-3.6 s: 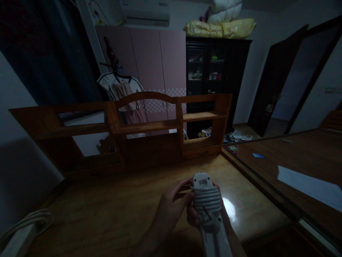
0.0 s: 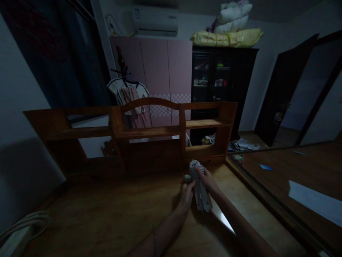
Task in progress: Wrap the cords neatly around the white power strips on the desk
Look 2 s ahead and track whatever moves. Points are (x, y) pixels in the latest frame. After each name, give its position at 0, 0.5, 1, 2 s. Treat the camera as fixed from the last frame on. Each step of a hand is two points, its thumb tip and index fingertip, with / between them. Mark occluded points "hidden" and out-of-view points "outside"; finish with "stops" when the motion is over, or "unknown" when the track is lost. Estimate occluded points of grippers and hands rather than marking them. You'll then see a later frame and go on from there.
left hand: (195, 181)/(195, 181) (191, 169)/(191, 173) (190, 168)/(190, 173) (186, 167)/(182, 166)
right hand: (197, 167)/(195, 168) (195, 165)/(197, 167) (196, 165)/(196, 165) (196, 182)/(202, 168)

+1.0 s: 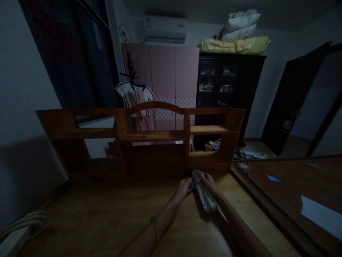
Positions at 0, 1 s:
left hand: (193, 176)/(193, 181) (189, 175)/(184, 173)
right hand: (200, 173)/(199, 173) (199, 192)/(206, 176)

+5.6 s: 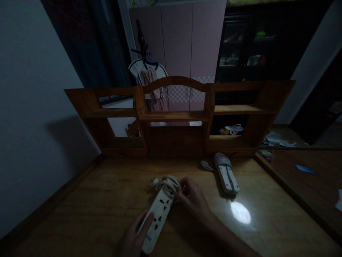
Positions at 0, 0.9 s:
white power strip with cream cord: (158, 213) (148, 209)
right hand: (179, 190)/(180, 189) (185, 181)/(186, 183)

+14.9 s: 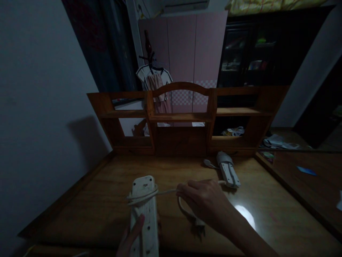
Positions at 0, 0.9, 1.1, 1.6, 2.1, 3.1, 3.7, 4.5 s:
white power strip with cream cord: (144, 216) (155, 212) (157, 211) (163, 208) (173, 198) (188, 198) (203, 229) (163, 185)
left hand: (147, 213)/(153, 215) (157, 205)/(136, 195) (157, 206)/(140, 193) (164, 203)/(153, 188) (176, 190)/(161, 176) (192, 204)/(180, 179) outside/(213, 220) (167, 180)/(163, 172)
right hand: (182, 195)/(181, 195) (185, 194)/(185, 196) (185, 192)/(188, 194) (194, 215)/(187, 213) (196, 209)/(181, 202) (206, 197)/(195, 195) (216, 231)/(201, 210) (187, 162)/(183, 162)

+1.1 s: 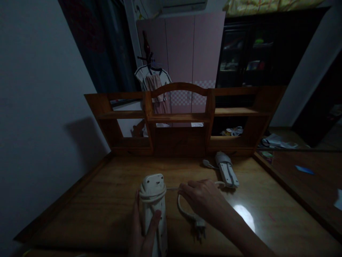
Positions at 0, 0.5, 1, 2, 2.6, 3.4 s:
white power strip with cream cord: (154, 213) (161, 210) (171, 199) (185, 199) (201, 230) (160, 186)
left hand: (154, 207)/(138, 195) (162, 205)/(151, 189) (174, 191)/(159, 177) (190, 205)/(178, 179) outside/(211, 221) (165, 181)/(161, 173)
right hand: (183, 192)/(186, 195) (192, 216)/(185, 214) (194, 210)/(179, 203) (204, 198)/(193, 196) (213, 232)/(199, 211) (185, 163)/(182, 162)

